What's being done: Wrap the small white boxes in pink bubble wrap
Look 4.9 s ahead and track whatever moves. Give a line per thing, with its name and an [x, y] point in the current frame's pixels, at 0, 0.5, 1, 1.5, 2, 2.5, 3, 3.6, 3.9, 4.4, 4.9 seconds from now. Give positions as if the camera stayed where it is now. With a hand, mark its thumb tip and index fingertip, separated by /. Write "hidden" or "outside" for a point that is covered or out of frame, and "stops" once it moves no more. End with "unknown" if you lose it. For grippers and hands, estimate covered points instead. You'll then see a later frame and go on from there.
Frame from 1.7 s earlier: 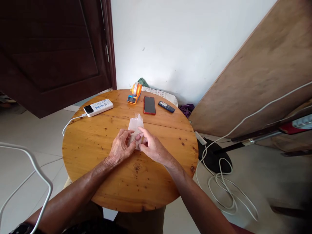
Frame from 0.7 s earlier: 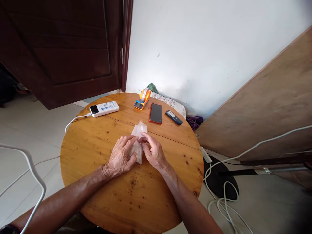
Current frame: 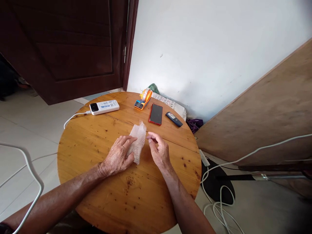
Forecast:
pink bubble wrap sheet: [137, 142] [138, 144] [138, 143] [139, 141] [138, 138] [138, 139] [138, 138] [136, 144] [135, 151] [132, 156] [134, 153]
left hand: [131, 153]/[138, 140] [131, 154]/[139, 137] [132, 154]/[140, 137] [132, 154]/[143, 147] [133, 153]/[142, 146] [131, 152]/[141, 146] [131, 151]/[141, 146] [131, 150]/[132, 140] [133, 152]/[134, 145] [130, 158]/[132, 152] [134, 155]/[134, 148]
right hand: [151, 139]/[147, 134] [146, 136]/[140, 136] [145, 134]/[140, 135] [148, 133]/[144, 124] [141, 132]/[142, 132] [141, 131]/[143, 133] [141, 132]/[142, 131] [141, 145]/[141, 144] [141, 155]/[137, 154] [135, 163]/[132, 157] [139, 157]/[136, 155]

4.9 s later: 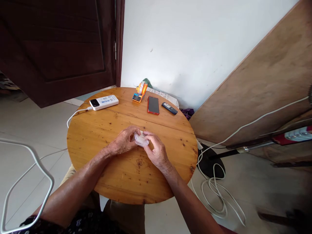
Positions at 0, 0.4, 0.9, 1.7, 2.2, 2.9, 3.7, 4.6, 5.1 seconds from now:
left hand: [141, 141]/[140, 135] [138, 137]/[136, 138] [136, 135]/[136, 136] [141, 137]/[142, 129] [141, 136]/[138, 123] [140, 134]/[137, 129] [140, 132]/[137, 131] [142, 138]/[139, 122] [140, 135]/[138, 124]
right hand: [145, 142]/[143, 140] [143, 137]/[144, 139] [137, 151]/[140, 129] [141, 139]/[140, 131] [141, 131]/[141, 134] [142, 127]/[141, 132] [142, 131]/[140, 134] [145, 127]/[143, 130] [145, 128]/[143, 131]

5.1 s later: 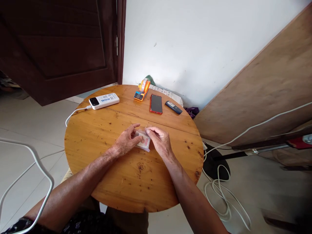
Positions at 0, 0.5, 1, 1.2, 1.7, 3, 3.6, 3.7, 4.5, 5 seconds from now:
small white box with red logo: [143, 141] [142, 139] [142, 138] [142, 137] stops
left hand: [141, 137]/[140, 125] [139, 135]/[138, 125] [139, 132]/[138, 126] [139, 133]/[138, 127] [139, 138]/[138, 124] [138, 136]/[140, 131] [138, 136]/[142, 130] [138, 136]/[142, 132] [138, 136]/[142, 132] [135, 139]/[136, 121]
right hand: [147, 130]/[144, 132] [147, 130]/[145, 131] [146, 134]/[140, 135] [144, 133]/[141, 135] [145, 131]/[142, 133] [147, 130]/[142, 132] [146, 135]/[142, 137] [148, 135]/[145, 134] [145, 139]/[143, 134] [147, 145]/[148, 122]

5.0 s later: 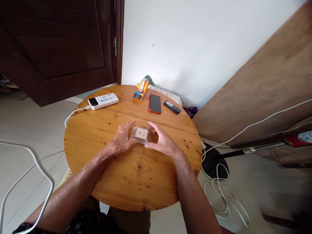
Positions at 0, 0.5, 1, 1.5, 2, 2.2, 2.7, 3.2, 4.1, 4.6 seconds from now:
left hand: [134, 139]/[136, 120] [135, 138]/[137, 123] [131, 135]/[135, 130] [134, 137]/[140, 133] [135, 137]/[138, 129] [135, 136]/[138, 128] [132, 133]/[134, 127] [133, 134]/[135, 128] [139, 134]/[137, 127] [141, 140]/[140, 129]
right hand: [146, 144]/[147, 121] [147, 140]/[145, 122] [151, 142]/[148, 127] [151, 141]/[145, 131] [148, 142]/[146, 126] [149, 141]/[145, 127] [145, 136]/[143, 131] [148, 133]/[147, 134] [149, 129]/[148, 127] [140, 122]/[144, 128]

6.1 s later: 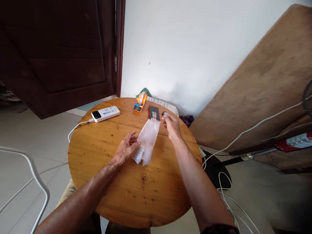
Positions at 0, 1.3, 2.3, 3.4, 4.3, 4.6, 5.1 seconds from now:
pink bubble wrap sheet: [146, 140] [147, 139] [144, 140] [141, 141] [142, 153] stops
left hand: [141, 141]/[137, 131] [136, 138]/[136, 142] [137, 133]/[138, 131] unknown
right hand: [162, 112]/[162, 117] [159, 135]/[156, 137] [147, 133]/[145, 132] [154, 154]/[156, 163] [155, 155]/[154, 148] [162, 148]/[161, 147] [156, 150]/[154, 141]

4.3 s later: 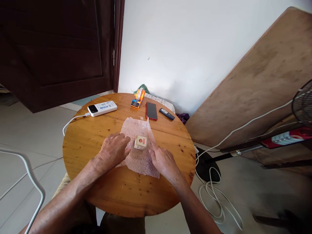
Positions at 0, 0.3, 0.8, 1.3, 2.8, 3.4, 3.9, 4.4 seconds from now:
small white box with red logo: [141, 142] [141, 142] [141, 142] [171, 140] [174, 144] stops
left hand: [127, 149]/[126, 146] [131, 152]/[137, 140] [140, 155]/[137, 137] [139, 157]/[137, 138] [143, 138]/[142, 132] [130, 142]/[131, 136] [127, 142]/[130, 134] [128, 151]/[132, 140]
right hand: [151, 150]/[150, 144] [158, 144]/[157, 143] [152, 146]/[150, 137] [169, 143]/[171, 134] [148, 134]/[148, 132] [148, 134]/[148, 131] [156, 135]/[152, 126] [150, 137]/[146, 128]

